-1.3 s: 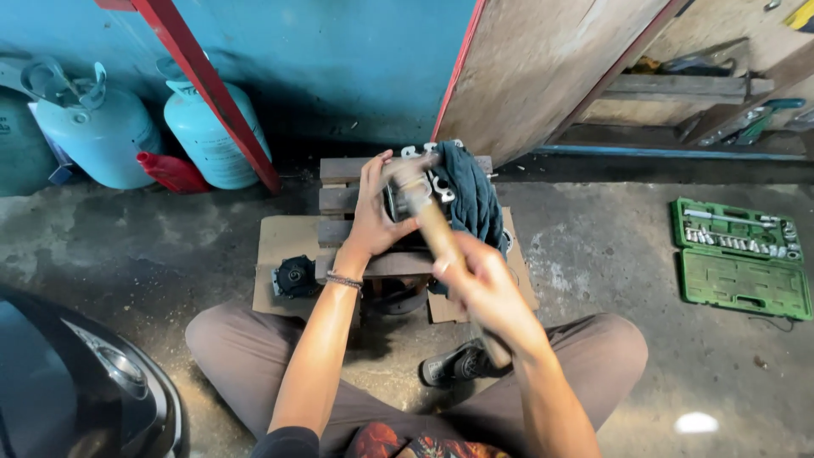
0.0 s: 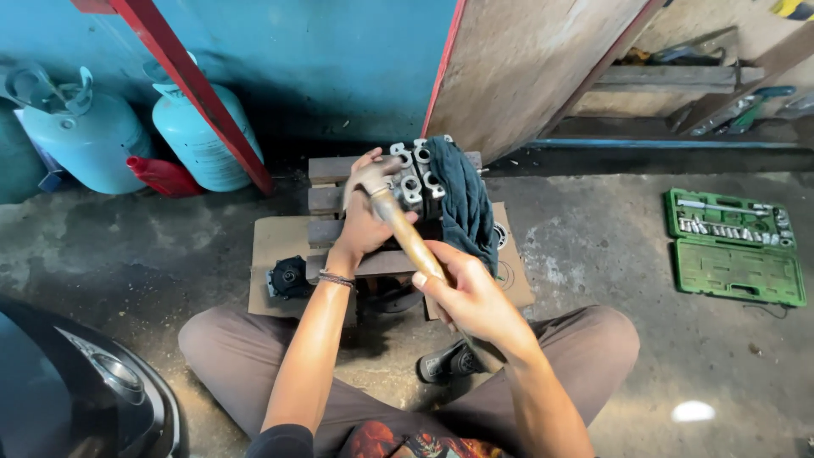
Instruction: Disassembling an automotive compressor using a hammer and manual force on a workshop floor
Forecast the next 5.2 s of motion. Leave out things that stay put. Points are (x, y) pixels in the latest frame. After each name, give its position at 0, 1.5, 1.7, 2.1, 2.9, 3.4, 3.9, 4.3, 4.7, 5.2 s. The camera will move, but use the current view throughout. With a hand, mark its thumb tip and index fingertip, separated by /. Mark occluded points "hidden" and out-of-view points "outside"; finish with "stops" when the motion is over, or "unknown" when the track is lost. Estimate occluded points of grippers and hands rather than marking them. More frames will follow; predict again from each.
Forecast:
claw hammer with wooden handle: (417, 249) (475, 312) (531, 245) (511, 173) (514, 170) (603, 182) (717, 234) (529, 215) (510, 206) (511, 183)
dark teal rag: (466, 204) (466, 204) (466, 204) (473, 215) (471, 205) (529, 214) (625, 234) (492, 223) (480, 219) (466, 242)
left hand: (424, 221)/(397, 162) (419, 213)/(379, 146) stops
right hand: (422, 279)/(413, 255) (467, 357)/(464, 316) (504, 269)/(515, 251) (490, 189)/(503, 174) (482, 191)/(500, 174) (563, 199)/(586, 184) (668, 239)/(697, 222) (508, 201)/(525, 206) (485, 215)/(504, 211) (485, 188)/(502, 167)

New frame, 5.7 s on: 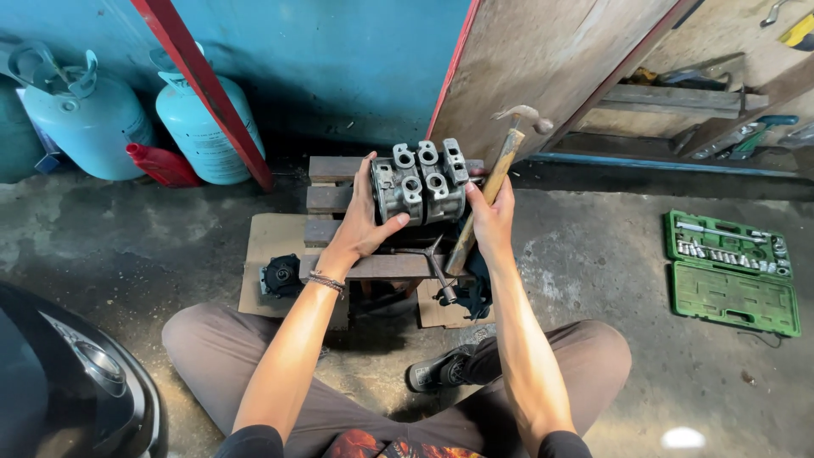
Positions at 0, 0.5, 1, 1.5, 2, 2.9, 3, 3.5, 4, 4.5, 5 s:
claw hammer with wooden handle: (492, 187) (489, 172) (478, 178) (468, 183) (483, 206) (420, 306) (418, 309) (419, 308) (428, 280) (445, 201) (441, 205)
metal automotive compressor: (418, 186) (402, 187) (397, 191) (393, 192) (392, 196) (385, 190) (385, 189) (386, 188) (387, 190) (387, 197) (385, 196)
left hand: (413, 219)/(375, 150) (386, 182)/(361, 156) (376, 164)/(358, 181) (370, 160)/(352, 178) (371, 176)/(351, 199) (374, 203)/(352, 155) (372, 203)/(351, 154) (374, 205)/(353, 155) (375, 212)/(353, 161) (379, 221)/(354, 165) (380, 219)/(354, 165)
right hand: (466, 185)/(479, 169) (458, 175)/(476, 165) (447, 184)/(463, 175) (440, 187)/(450, 178) (458, 215)/(466, 199) (412, 314)/(407, 311) (408, 318)/(405, 316) (410, 314)/(406, 315) (414, 281)/(417, 292) (425, 171)/(424, 185) (418, 177)/(419, 193)

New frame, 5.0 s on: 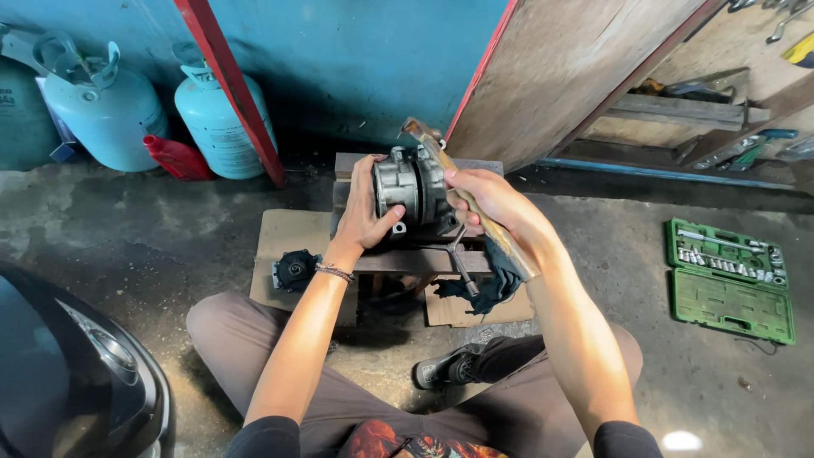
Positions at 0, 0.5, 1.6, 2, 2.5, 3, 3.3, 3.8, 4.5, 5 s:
claw hammer with wooden handle: (468, 197) (491, 204) (499, 267) (545, 276) (520, 168) (504, 144) (511, 131) (515, 129) (518, 109) (530, 86)
Y-shaped socket wrench: (452, 247) (452, 247) (458, 245) (484, 233) (463, 158) (424, 139) (429, 128) (436, 135) (437, 125) (433, 121)
left hand: (405, 210)/(382, 157) (402, 203)/(380, 153) (395, 193)/(364, 149) (390, 185)/(366, 140) (401, 145)/(408, 98) (416, 144)/(432, 136) (425, 149)/(432, 132) (432, 175)/(380, 112) (433, 178)/(424, 135) (434, 131)/(442, 129)
right hand: (448, 169)/(446, 185) (475, 181)/(471, 197) (475, 275)/(493, 272) (509, 272)/(533, 269) (486, 162)/(511, 160) (469, 143)/(489, 139) (475, 122)/(494, 122) (483, 120)/(497, 125) (489, 106)/(500, 109) (508, 101)/(511, 65)

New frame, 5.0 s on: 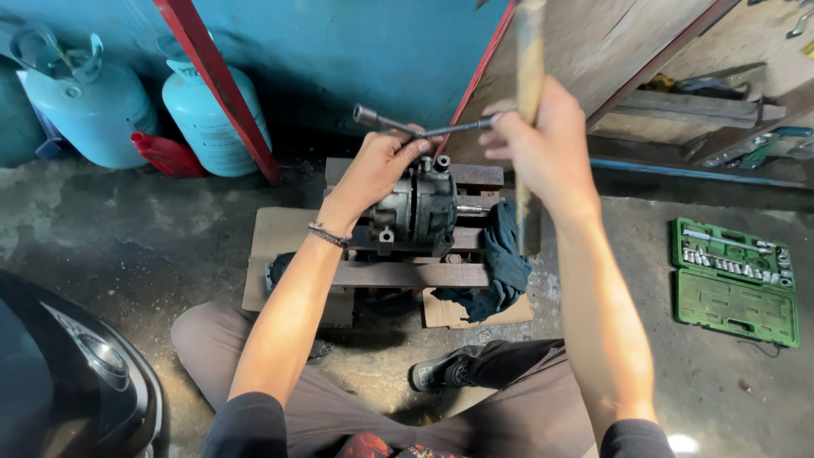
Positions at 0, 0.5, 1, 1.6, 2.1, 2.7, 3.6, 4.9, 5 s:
claw hammer with wooden handle: (528, 102) (499, 174) (487, 177) (486, 184) (487, 174) (477, 185) (485, 182) (496, 194) (487, 207)
left hand: (424, 144)/(434, 142) (429, 139)/(418, 161) (429, 138)/(412, 162) (424, 142)/(424, 154) (423, 140)/(425, 152) (422, 140)/(421, 155) (427, 140)/(406, 165) (437, 146)/(415, 166) (439, 146)/(413, 166)
right hand: (504, 118)/(508, 77) (483, 168)/(472, 174) (472, 174)/(466, 189) (473, 179)/(465, 195) (470, 171)/(462, 184) (461, 178)/(454, 187) (470, 180)/(460, 187) (480, 183)/(472, 197) (473, 192)/(467, 205)

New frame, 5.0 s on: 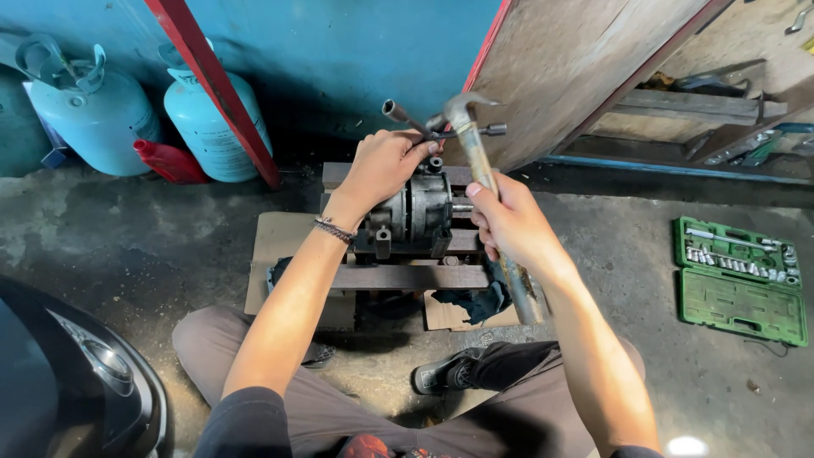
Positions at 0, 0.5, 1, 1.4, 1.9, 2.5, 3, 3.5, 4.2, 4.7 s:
claw hammer with wooden handle: (490, 201) (487, 207) (498, 206) (489, 205) (488, 206) (486, 214) (482, 215) (484, 213) (483, 216) (489, 219)
left hand: (440, 142)/(415, 164) (438, 145)/(425, 161) (437, 145)/(431, 156) stops
right hand: (475, 187)/(470, 200) (472, 197)/(468, 210) (486, 197)/(477, 212) (476, 197)/(469, 212) (476, 199)/(470, 211) (472, 201)/(469, 216) (469, 204)/(464, 219) (471, 206)/(468, 220) (470, 208)/(467, 222) (479, 213)/(477, 222)

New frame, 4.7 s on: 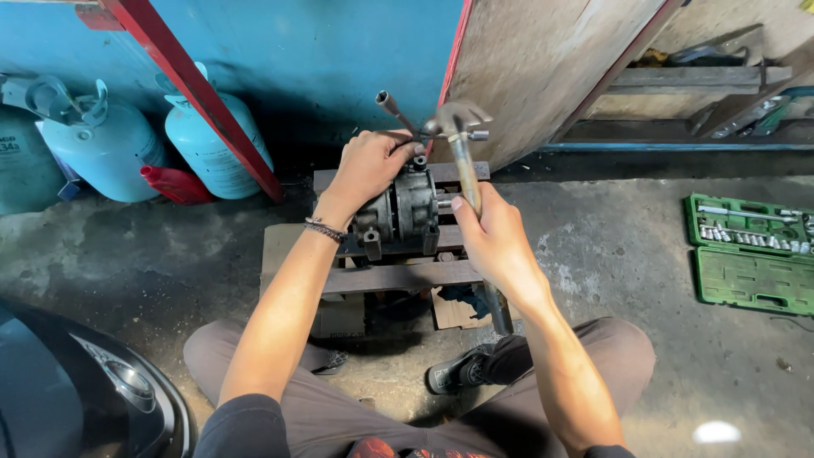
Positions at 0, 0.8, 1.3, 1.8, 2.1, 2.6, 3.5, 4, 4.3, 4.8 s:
claw hammer with wooden handle: (474, 207) (478, 204) (481, 204) (479, 206) (483, 206) (493, 201) (535, 224) (526, 275) (520, 280) (568, 282)
Y-shaped socket wrench: (417, 137) (420, 136) (420, 136) (420, 136) (422, 135) (420, 135) (413, 126) (266, 154) (447, 262) (495, 254)
left hand: (417, 141)/(416, 146) (418, 146)/(418, 148) (418, 146)/(417, 147) (416, 144)/(412, 152) (416, 140)/(408, 154) (417, 144)/(413, 144) (414, 137)/(414, 146) (264, 161)/(294, 169) (440, 274)/(450, 290) (490, 260)/(488, 258)
right hand: (463, 202)/(463, 212) (466, 196)/(465, 207) (468, 199)/(470, 205) (466, 203)/(469, 207) (467, 202)/(471, 207) (479, 196)/(481, 201) (520, 216)/(516, 227) (516, 262)/(508, 267) (514, 273)/(509, 271) (542, 268)/(556, 271)

